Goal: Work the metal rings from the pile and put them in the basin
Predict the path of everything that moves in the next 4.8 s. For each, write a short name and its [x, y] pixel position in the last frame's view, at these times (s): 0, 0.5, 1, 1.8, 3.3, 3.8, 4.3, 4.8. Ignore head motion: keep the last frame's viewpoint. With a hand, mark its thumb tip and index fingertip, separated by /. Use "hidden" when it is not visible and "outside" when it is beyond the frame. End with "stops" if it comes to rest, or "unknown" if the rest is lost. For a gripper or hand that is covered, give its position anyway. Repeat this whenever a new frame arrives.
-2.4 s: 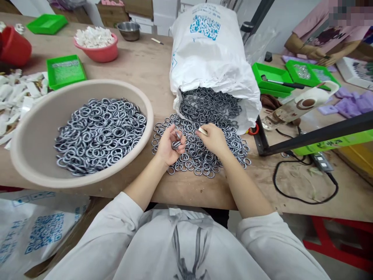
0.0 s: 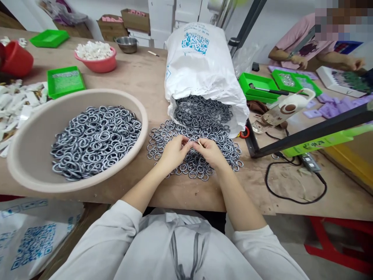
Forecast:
small white-handled blade: [200, 144] [204, 142] [197, 143] hidden [188, 146] [193, 146] [190, 136] [200, 139]
handful of metal rings: [185, 145] [184, 148] [187, 151] [190, 154] [182, 150] [185, 154] hidden hidden
left hand: [193, 143]/[190, 142] [190, 138]/[189, 146] [192, 139]/[190, 149] [194, 144]/[188, 155] [187, 140]/[182, 148] [193, 145]/[189, 154] [112, 131]/[119, 125] [196, 142]/[196, 152]
right hand: [192, 143]/[199, 150] [194, 141]/[193, 143] [189, 142]/[188, 142] [202, 134]/[204, 147] [184, 148]/[188, 156] [188, 144]/[190, 145] [190, 137]/[191, 138] [193, 140]/[189, 143]

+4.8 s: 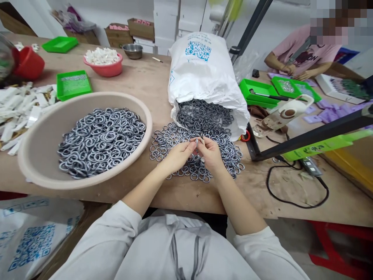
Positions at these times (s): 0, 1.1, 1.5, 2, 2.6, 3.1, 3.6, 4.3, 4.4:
small white-handled blade: [202, 141] [193, 147] [198, 146] [202, 146] [199, 143] [193, 151] [201, 138] [201, 145] [205, 145]
handful of metal rings: [196, 142] [189, 148] [187, 145] [181, 148] [189, 151] [188, 153] [189, 149] stops
left hand: [198, 143]/[198, 153] [193, 142]/[188, 149] [191, 141]/[189, 148] [185, 139]/[186, 143] [195, 145]/[190, 154] [194, 144]/[189, 152] stops
right hand: [195, 141]/[191, 144] [188, 150]/[192, 157] [192, 144]/[197, 147] [192, 145]/[194, 154] [193, 143]/[195, 151] [190, 151]/[195, 161] [198, 138]/[201, 146] [190, 144]/[198, 151] [194, 142]/[197, 146]

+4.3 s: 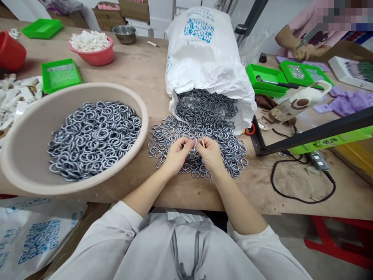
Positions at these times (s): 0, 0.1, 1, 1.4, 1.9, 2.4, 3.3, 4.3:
small white-handled blade: [203, 142] [207, 142] [200, 144] [198, 145] [204, 144] [204, 147] [197, 150] [198, 144]
handful of metal rings: [192, 146] [192, 145] [192, 151] [175, 143] [187, 149] [191, 153] [190, 152] [178, 143]
left hand: [196, 140]/[192, 146] [195, 140]/[189, 147] [196, 145]/[190, 155] [179, 134]/[181, 131] [192, 137]/[190, 148] [198, 145]/[192, 155] [196, 143]/[189, 152] [185, 134]/[188, 135]
right hand: [191, 141]/[200, 148] [195, 139]/[198, 142] [195, 145]/[203, 156] [194, 147]/[196, 147] [195, 143]/[195, 151] [197, 154]/[193, 146] [193, 153]/[199, 159] [190, 146]/[196, 146]

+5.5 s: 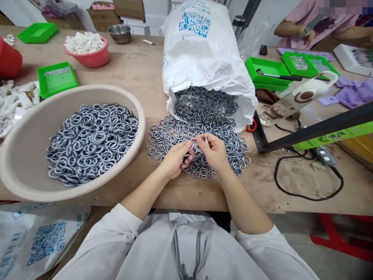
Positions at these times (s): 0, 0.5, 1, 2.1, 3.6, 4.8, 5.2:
small white-handled blade: [206, 141] [193, 149] [203, 141] [197, 148] [201, 143] [202, 136] [193, 144]
handful of metal rings: [188, 153] [187, 153] [181, 148] [186, 154] [187, 155] [184, 154] [169, 143]
left hand: [196, 141]/[191, 152] [194, 140]/[188, 149] [189, 138]/[188, 144] [194, 142]/[188, 150] [195, 141]/[192, 148] [190, 140]/[189, 150] [171, 132]/[174, 134]
right hand: [196, 140]/[194, 145] [188, 151]/[194, 159] [194, 139]/[202, 145] [189, 150]/[198, 155] [190, 144]/[188, 142] [196, 137]/[199, 144] [190, 146]/[194, 145]

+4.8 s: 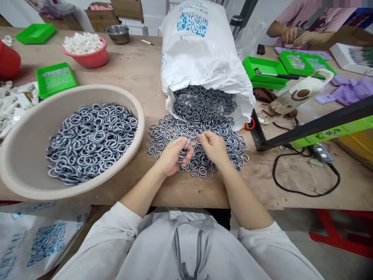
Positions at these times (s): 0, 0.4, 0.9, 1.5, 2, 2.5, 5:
small white-handled blade: [201, 135] [192, 142] [196, 138] [199, 141] [194, 147] [206, 142] [251, 128]
handful of metal rings: [184, 152] [168, 141] [169, 142] [185, 156] [185, 154] [178, 147] hidden
left hand: [190, 138]/[189, 148] [170, 130]/[174, 132] [177, 128]/[174, 134] [193, 145]/[188, 151] [192, 145]/[185, 151] [185, 141]/[188, 141] [84, 142]/[81, 139]
right hand: [195, 135]/[199, 143] [190, 144]/[193, 144] [187, 142]/[192, 145] [190, 140]/[191, 139] [187, 149]/[194, 157] [198, 144]/[205, 143] [245, 128]/[234, 129]

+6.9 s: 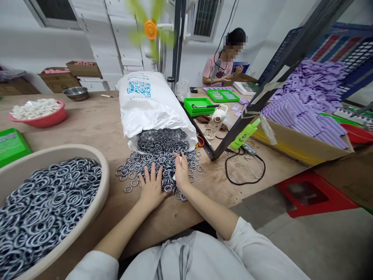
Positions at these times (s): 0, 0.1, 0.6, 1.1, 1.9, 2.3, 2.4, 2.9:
small white-handled blade: [175, 177] [180, 155] [174, 156] [169, 157] [164, 167] [168, 165] [166, 167] [162, 166]
left hand: [169, 190]/[161, 168] [167, 189]/[159, 165] [164, 184]/[162, 178] [158, 170]/[158, 170] [155, 168]/[153, 167] [155, 168]/[155, 170] [154, 168]/[156, 172] [153, 167]/[155, 178]
right hand: [179, 158]/[173, 153] [177, 153]/[172, 149] [163, 153]/[165, 160] [163, 160]/[165, 160] [156, 172]/[156, 170] [157, 168]/[157, 165] [155, 170]/[155, 167] [155, 169]/[157, 171]

